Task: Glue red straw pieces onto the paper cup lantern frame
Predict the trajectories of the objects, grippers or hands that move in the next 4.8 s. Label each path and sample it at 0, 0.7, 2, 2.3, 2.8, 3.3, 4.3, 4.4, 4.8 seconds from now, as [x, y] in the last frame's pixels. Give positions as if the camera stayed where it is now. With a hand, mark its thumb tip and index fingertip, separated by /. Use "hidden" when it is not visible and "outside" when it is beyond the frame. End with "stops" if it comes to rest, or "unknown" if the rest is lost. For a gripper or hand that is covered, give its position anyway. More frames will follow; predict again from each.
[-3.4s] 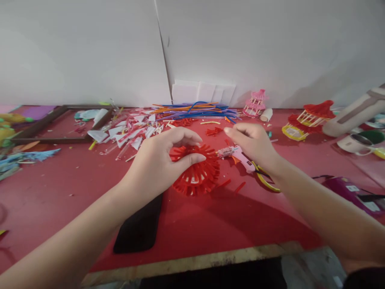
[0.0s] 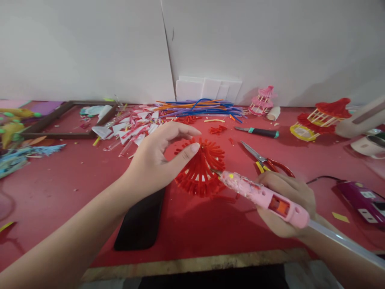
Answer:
pink hot glue gun: hidden [255, 155] [235, 149] stops
short red straw piece: hidden hidden [222, 118] [212, 131] [232, 148] [209, 144] [208, 167] [207, 167] [208, 170]
left hand: [197, 145]/[197, 138] [205, 154]/[203, 141] [213, 114]/[218, 117] [205, 123]/[204, 132] [206, 132]/[208, 147] [197, 125]/[195, 140] [191, 153]/[202, 136] [191, 155]/[203, 138] [199, 155]/[205, 140]

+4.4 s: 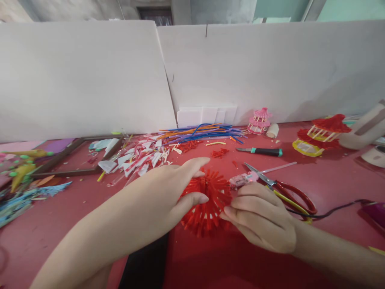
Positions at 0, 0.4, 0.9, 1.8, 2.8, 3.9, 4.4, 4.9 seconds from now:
pink hot glue gun: [244, 180] [244, 180] [244, 180] hidden [255, 185] [277, 182] [273, 200] [278, 211]
left hand: [199, 190]/[209, 170] [207, 189]/[211, 172] [208, 184]/[208, 181] [206, 189]/[201, 189] [203, 165]/[214, 166] [164, 171]/[174, 170] [223, 248]/[190, 186] [200, 212]/[188, 183]
right hand: [231, 208]/[230, 218] [229, 211]/[227, 216] [229, 212]/[231, 222] [224, 214]/[224, 216] [248, 168]/[257, 178] [260, 190]/[268, 194] [259, 197]/[255, 190] [261, 205]/[252, 193]

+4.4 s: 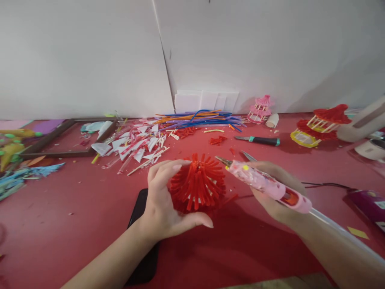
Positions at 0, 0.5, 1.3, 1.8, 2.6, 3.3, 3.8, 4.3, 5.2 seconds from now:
pink hot glue gun: [266, 184] [269, 194] [263, 199] [259, 197] [261, 199] [263, 198] [260, 202] [257, 209] [252, 208]
red lantern frame with conical roof: [197, 184] [199, 182] [200, 179] [200, 180] [196, 177] [194, 175] [194, 175] [195, 177] [190, 173]
left hand: [214, 226]/[184, 167] [194, 195]/[182, 165] [207, 197]/[178, 157] [205, 198]/[181, 159] [202, 195]/[176, 159] [200, 194]/[173, 158] [201, 196]/[172, 162] [208, 200]/[173, 164] [202, 189]/[172, 160]
right hand: [252, 182]/[249, 175] [253, 189]/[245, 177] [256, 192]/[250, 188] [253, 192]/[252, 194] [259, 193]/[257, 198] [260, 193]/[261, 197] [257, 198]/[249, 190] [259, 193]/[252, 201] [258, 200]/[256, 204]

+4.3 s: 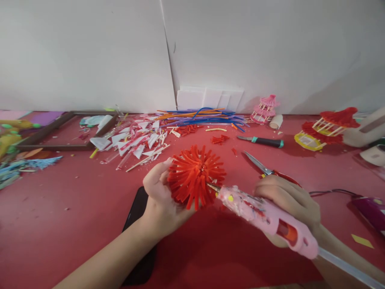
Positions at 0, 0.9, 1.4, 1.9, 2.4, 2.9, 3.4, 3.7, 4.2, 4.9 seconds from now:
pink hot glue gun: [265, 216] [260, 214] [246, 159] [246, 173] stops
red lantern frame with conical roof: [196, 177] [191, 173] [196, 174] [203, 184] stops
short red straw piece: hidden hidden hidden hidden hidden [242, 181] [225, 128] [228, 136] [224, 193] [215, 183]
left hand: [209, 201]/[175, 163] [203, 190]/[173, 159] [201, 189]/[177, 156] [202, 203]/[183, 153] [200, 237]/[181, 157] [219, 180]/[215, 170] [219, 121]/[219, 130] [220, 130]/[218, 141] [212, 169]/[207, 178] [209, 151]/[213, 154]
right hand: [263, 196]/[256, 205] [262, 204]/[259, 207] [247, 169]/[257, 176] [232, 198]/[229, 202] [236, 201]/[228, 208] [257, 181]/[249, 187] [229, 124]/[229, 136] [228, 139]/[244, 148] [237, 201]/[237, 209] [227, 194]/[227, 203]

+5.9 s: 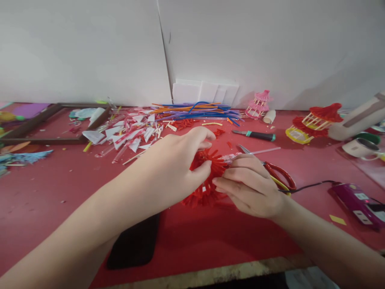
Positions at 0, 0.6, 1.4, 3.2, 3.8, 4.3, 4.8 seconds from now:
pink hot glue gun: [233, 158] [233, 158] [233, 158] hidden [259, 182] [268, 187] [266, 192]
red lantern frame with conical roof: [203, 178] [204, 179] [203, 178] [197, 170] stops
left hand: [207, 161]/[211, 147] [207, 160]/[209, 150] [207, 160]/[210, 149] [202, 163]/[211, 145] [200, 163]/[212, 147] stops

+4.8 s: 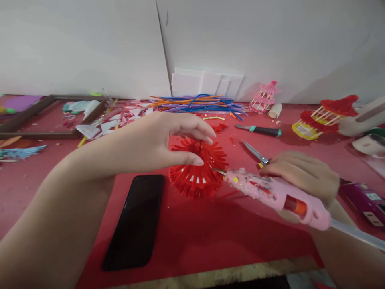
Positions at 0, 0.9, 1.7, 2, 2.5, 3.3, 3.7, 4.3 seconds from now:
pink hot glue gun: [274, 194] [250, 145] [243, 156] stops
short red straw piece: hidden [225, 206] [220, 161] [218, 161] [217, 163] hidden hidden hidden
short red straw piece: [232, 194] [232, 194] [232, 194] [232, 194] [232, 194] [230, 191] [236, 179] [233, 150]
left hand: [200, 158]/[210, 142] [201, 158]/[209, 157] [199, 158]/[207, 163] stops
right hand: [268, 184]/[263, 180] [257, 153]/[271, 158] [231, 169]/[222, 169] [231, 164]/[222, 165] [227, 166]/[220, 166] [229, 189]/[232, 195] [240, 183]/[239, 187] [239, 167]/[227, 161]

